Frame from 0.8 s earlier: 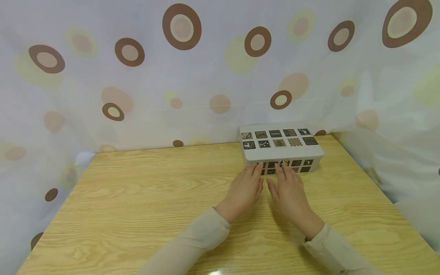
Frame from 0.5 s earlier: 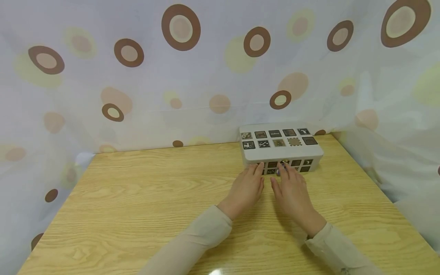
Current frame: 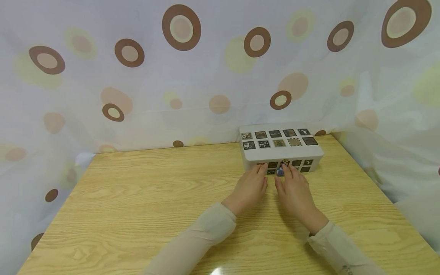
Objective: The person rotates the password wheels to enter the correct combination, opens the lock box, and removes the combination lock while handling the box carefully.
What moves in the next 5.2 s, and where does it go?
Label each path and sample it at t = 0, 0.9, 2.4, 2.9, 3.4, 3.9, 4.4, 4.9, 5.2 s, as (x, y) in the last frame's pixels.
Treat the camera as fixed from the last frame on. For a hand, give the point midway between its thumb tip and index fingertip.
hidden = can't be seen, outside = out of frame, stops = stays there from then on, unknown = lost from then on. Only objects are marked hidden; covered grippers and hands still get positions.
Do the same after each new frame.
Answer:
left hand: (269, 168) (276, 172) (281, 170) (282, 171) (284, 171) (283, 173) (286, 174) stops
right hand: (283, 169) (287, 171) (289, 170) stops

